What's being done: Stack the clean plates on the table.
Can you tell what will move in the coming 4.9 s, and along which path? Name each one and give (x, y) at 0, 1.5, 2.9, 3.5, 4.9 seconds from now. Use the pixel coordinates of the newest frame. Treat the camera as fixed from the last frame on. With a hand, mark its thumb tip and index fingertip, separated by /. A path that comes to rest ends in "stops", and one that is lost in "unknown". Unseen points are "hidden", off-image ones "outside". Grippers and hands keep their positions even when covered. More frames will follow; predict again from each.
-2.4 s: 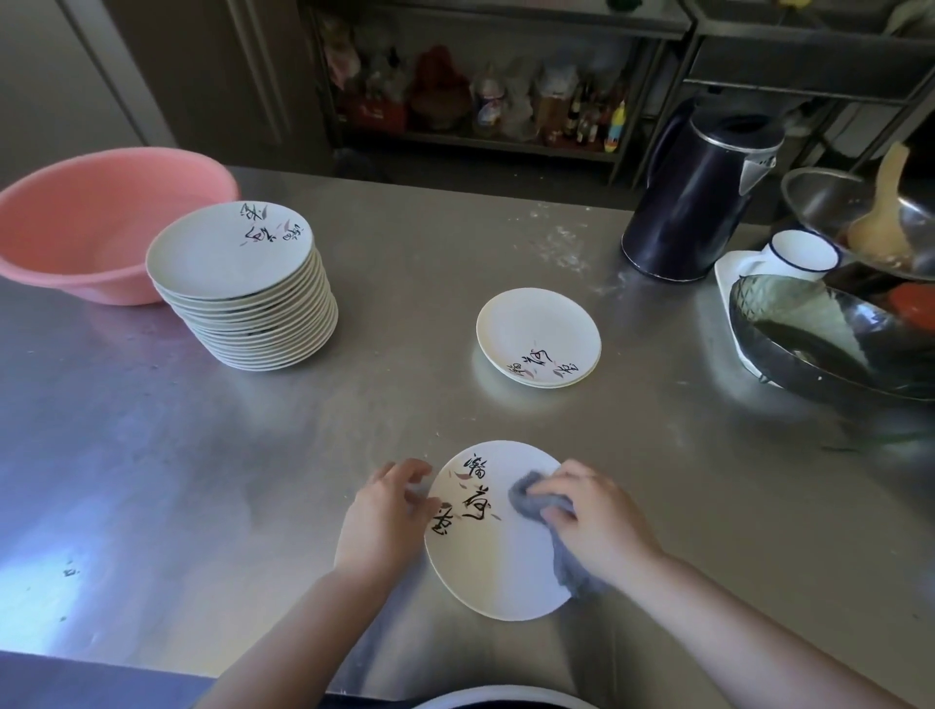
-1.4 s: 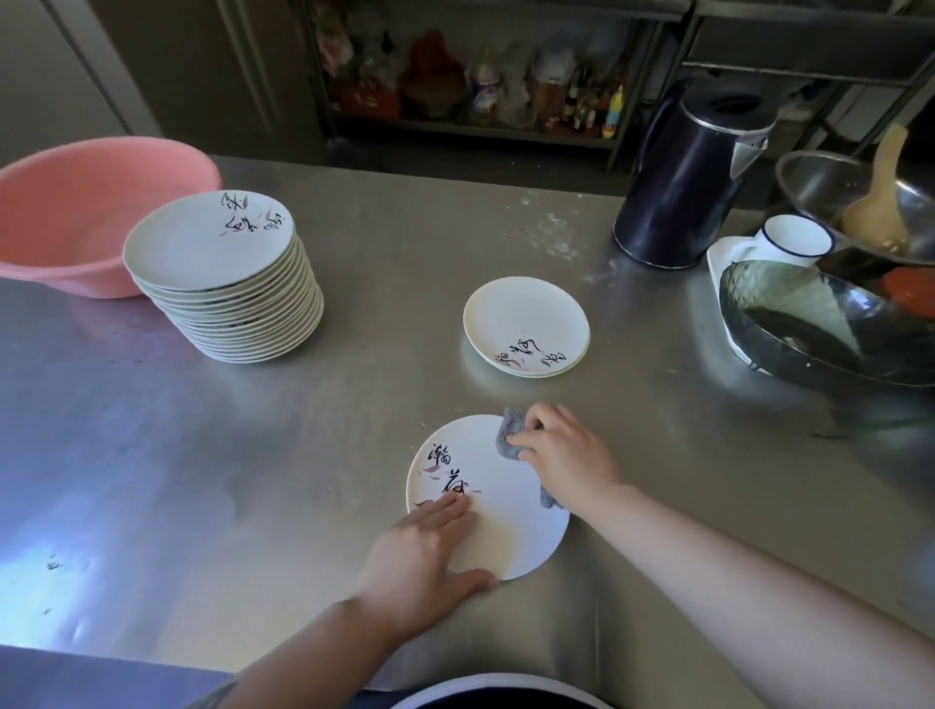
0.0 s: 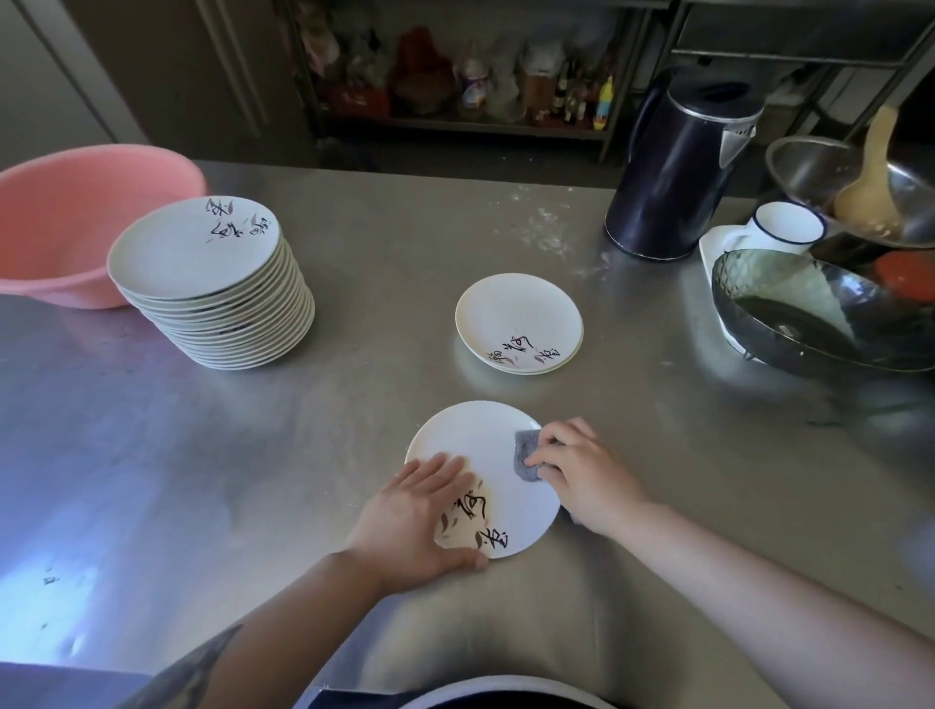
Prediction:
white plate with black calligraphy: (482, 479) (477, 463) (401, 303) (274, 263) (191, 119)
gray cleaning cloth: (530, 456) (498, 506) (558, 283) (317, 136) (334, 29)
left hand: (490, 564)/(474, 474) (492, 538)/(458, 484) (346, 322)/(299, 208) (243, 268)/(219, 124) (73, 57)/outside
right hand: (540, 462)/(525, 461) (502, 525)/(504, 519) (541, 209)/(527, 170) (295, 111)/(261, 85) outside

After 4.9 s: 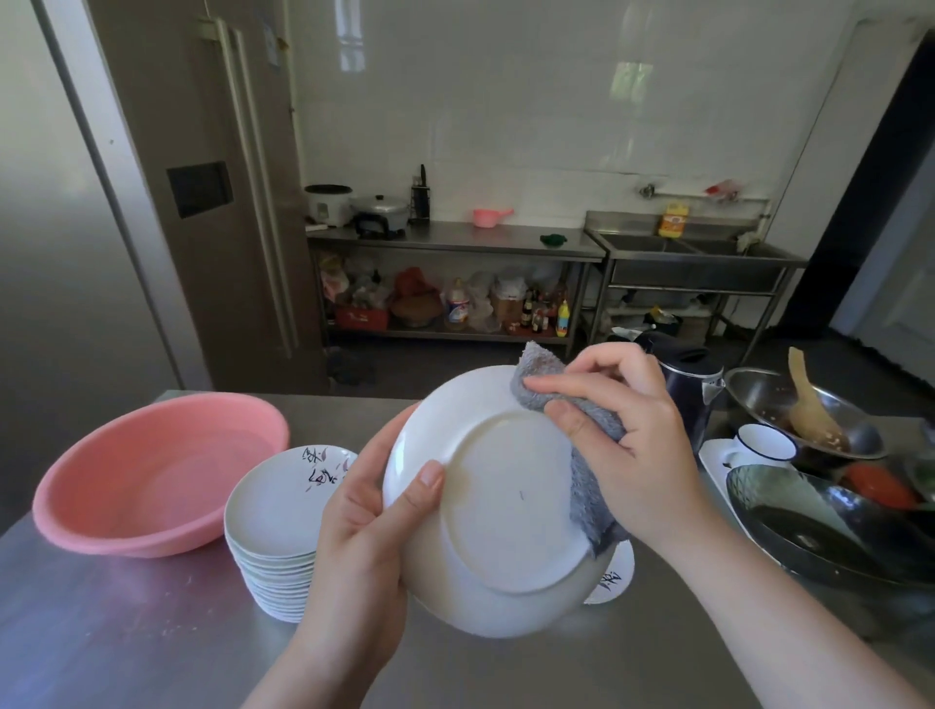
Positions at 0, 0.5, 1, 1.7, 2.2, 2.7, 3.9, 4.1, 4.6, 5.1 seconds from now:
white plate with black calligraphy: (501, 500) (489, 399) (496, 351) (508, 416) (532, 491) (514, 467) (501, 539) (514, 506) (514, 487) (523, 502)
gray cleaning cloth: (581, 446) (607, 458) (496, 484) (635, 399) (548, 396) (588, 458) (626, 516) (628, 516) (615, 516) (635, 564)
left hand: (446, 474)/(454, 409) (420, 387)/(417, 332) (430, 363)/(449, 324) (454, 406)/(463, 354) (490, 432)/(509, 386) (453, 419)/(471, 375) (482, 504)/(512, 463) (501, 497)/(508, 448) (489, 480)/(453, 452) (502, 543)/(451, 458)
right hand: (556, 398)/(530, 378) (603, 415)/(603, 391) (476, 466)/(463, 443) (623, 351)/(605, 331) (531, 375)/(504, 365) (569, 426)/(560, 396) (560, 452)/(543, 435) (571, 451)/(558, 441) (584, 478)/(568, 466) (603, 523)/(592, 504)

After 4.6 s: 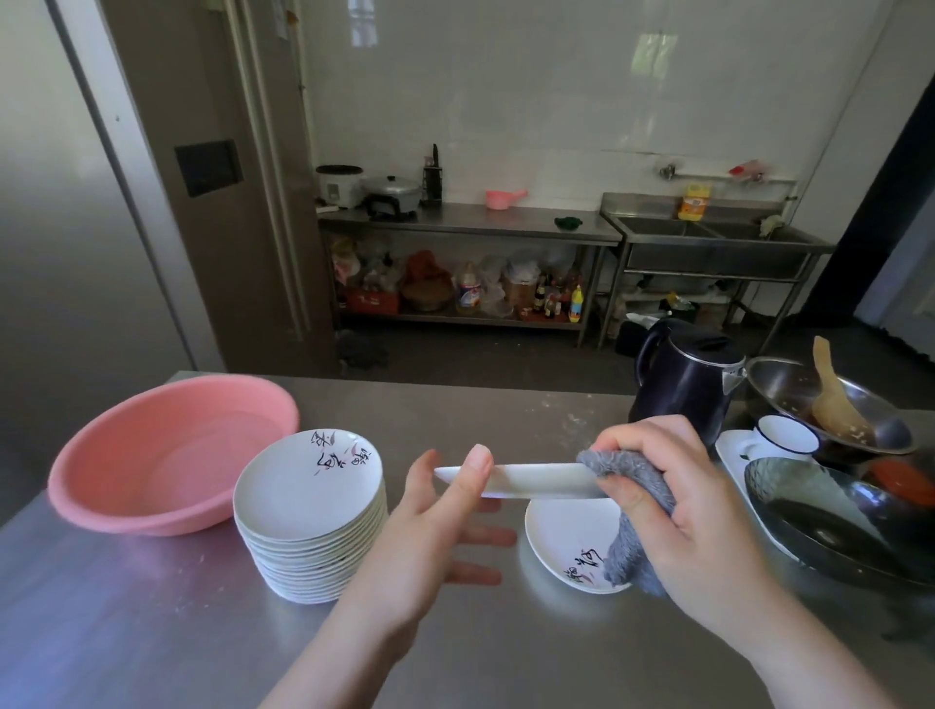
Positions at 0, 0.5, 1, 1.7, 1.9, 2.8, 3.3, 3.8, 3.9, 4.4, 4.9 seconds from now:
white plate with black calligraphy: (526, 479) (534, 494) (579, 550) (589, 526) stops
white plate with black calligraphy: (308, 484) (308, 484) (308, 484) (308, 484) (308, 484) (308, 484) (308, 484) (314, 485) (316, 486) (313, 480) (375, 496)
gray cleaning cloth: (634, 515) (652, 563) (729, 606) (741, 573) (732, 572) (704, 586) (504, 590) (379, 581) (372, 581) (353, 585) (483, 630)
left hand: (499, 474)/(462, 440) (512, 536)/(460, 447) (580, 598)/(526, 520) (601, 584)/(538, 506) (591, 595)/(543, 503) (571, 562)/(533, 505) (360, 562)/(338, 512) (266, 515)/(231, 513) (267, 518)/(229, 520) (246, 511)/(234, 499) (306, 530)/(288, 511)
right hand: (601, 474)/(584, 460) (619, 519)/(607, 499) (707, 562)/(692, 537) (717, 543)/(705, 521) (710, 541)/(698, 518) (671, 555)/(666, 539) (484, 558)/(475, 541) (362, 559)/(362, 527) (356, 557)/(354, 528) (338, 554)/(336, 528) (464, 589)/(462, 563)

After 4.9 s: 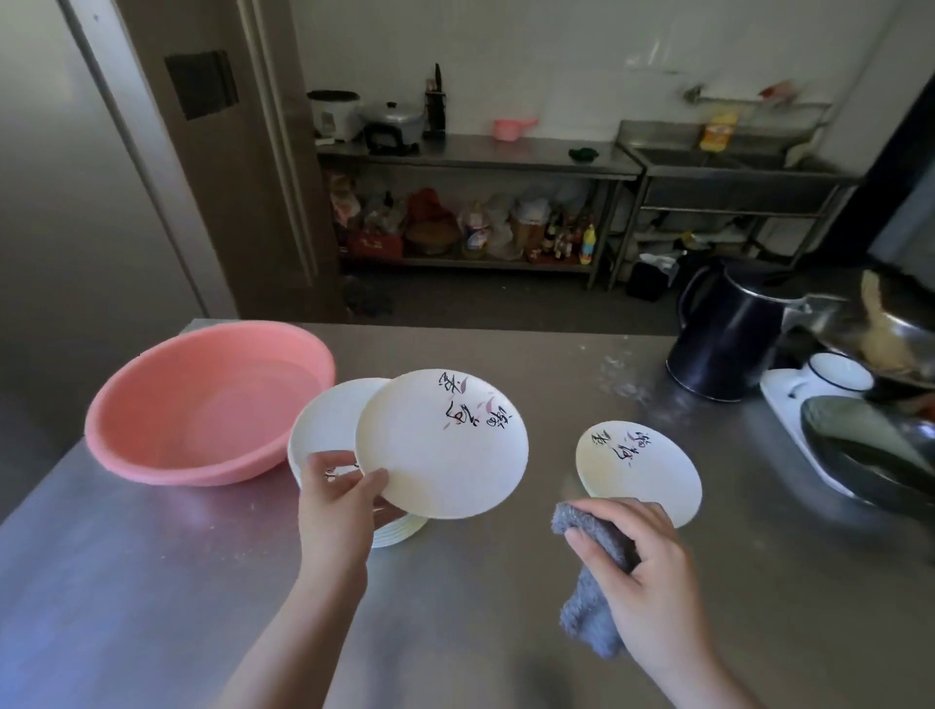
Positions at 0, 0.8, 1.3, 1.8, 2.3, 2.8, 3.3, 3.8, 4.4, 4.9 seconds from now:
white plate with black calligraphy: (441, 443) (661, 696) outside outside outside outside (657, 693) (650, 689) (622, 658) (619, 648)
gray cleaning cloth: (593, 576) (803, 707) outside (683, 700) outside (637, 633) (675, 628) (643, 615) (661, 619) (683, 659)
left hand: (380, 479)/(359, 460) outside outside/(581, 687) outside/(589, 655) outside/(593, 662) outside/(636, 692) outside/(637, 692) outside/(637, 646) outside/(627, 622) outside/(621, 614)
right hand: (566, 535)/(563, 510) (763, 660)/(749, 638) (673, 682)/(663, 653) (673, 669)/(647, 655) outside (664, 680)/(641, 651) (703, 701)/(676, 648) (655, 613)/(632, 612) (682, 619)/(659, 625) (705, 656)/(678, 666)

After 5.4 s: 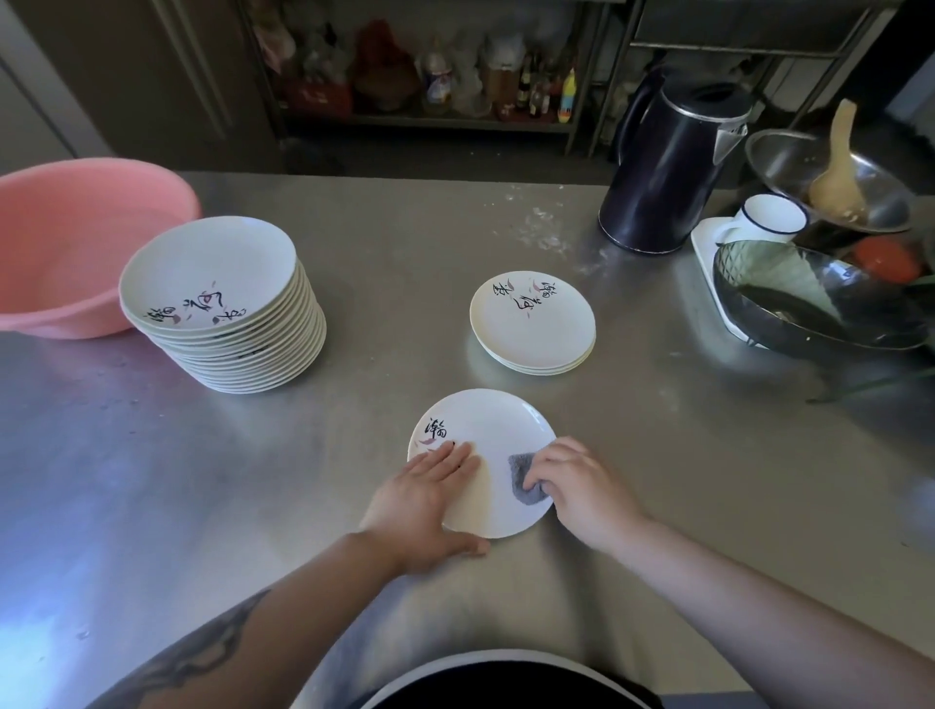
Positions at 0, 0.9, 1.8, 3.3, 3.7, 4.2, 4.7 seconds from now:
white plate with black calligraphy: (484, 462) (483, 478) (478, 474) (436, 304) (428, 297) (443, 304) (444, 337)
gray cleaning cloth: (527, 479) (513, 518) (502, 522) (565, 342) (586, 295) (449, 176) (444, 242)
left hand: (496, 537)/(478, 437) (505, 556)/(475, 484) (492, 541)/(459, 489) (406, 348)/(325, 229) (378, 328)/(323, 211) (416, 331)/(388, 217) (414, 336)/(392, 236)
right hand: (554, 480)/(527, 487) (532, 530)/(508, 532) (504, 558)/(496, 534) (557, 258)/(545, 236) (610, 217)/(586, 194) (447, 198)/(422, 174) (427, 214)/(398, 205)

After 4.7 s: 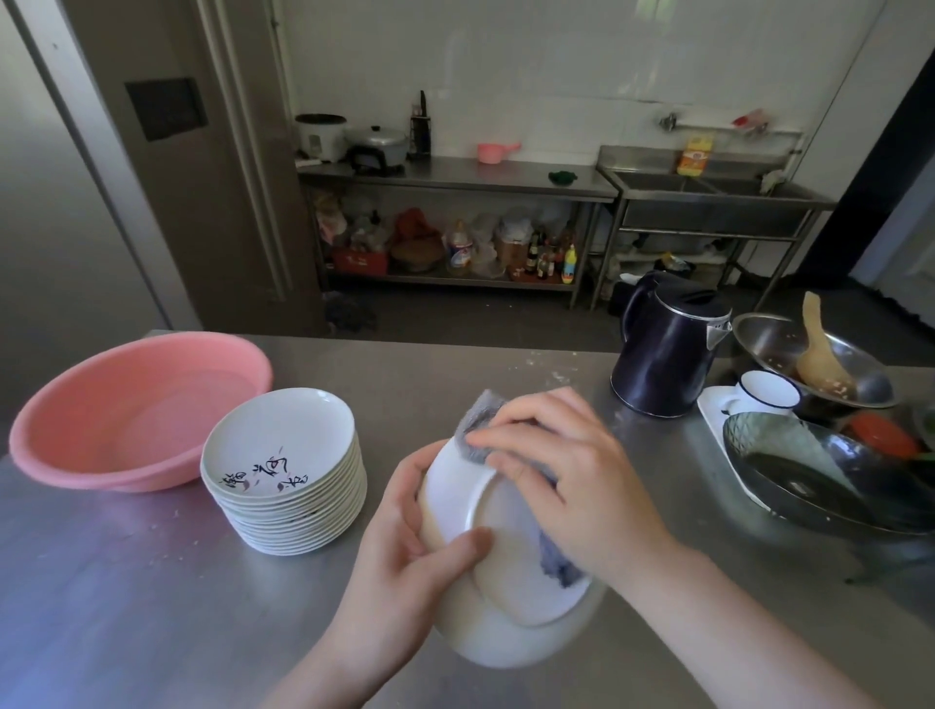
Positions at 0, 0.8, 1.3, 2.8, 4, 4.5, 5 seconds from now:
white plate with black calligraphy: (511, 542) (502, 497) (481, 421) (498, 424) (493, 488) (514, 433) (511, 448)
gray cleaning cloth: (511, 460) (587, 458) (580, 504) (584, 452) (620, 480) (623, 485) (610, 506)
left hand: (486, 539)/(468, 451) (468, 511)/(440, 417) (457, 437)/(406, 376) (437, 433)/(430, 364) (427, 483)/(456, 425) (456, 413)/(435, 399) (478, 448)/(441, 412)
right hand: (498, 438)/(476, 430) (558, 402)/(537, 379) (579, 471)/(575, 442) (571, 420)/(562, 393) (557, 410)/(550, 387) (583, 443)/(576, 424) (565, 481)/(562, 468)

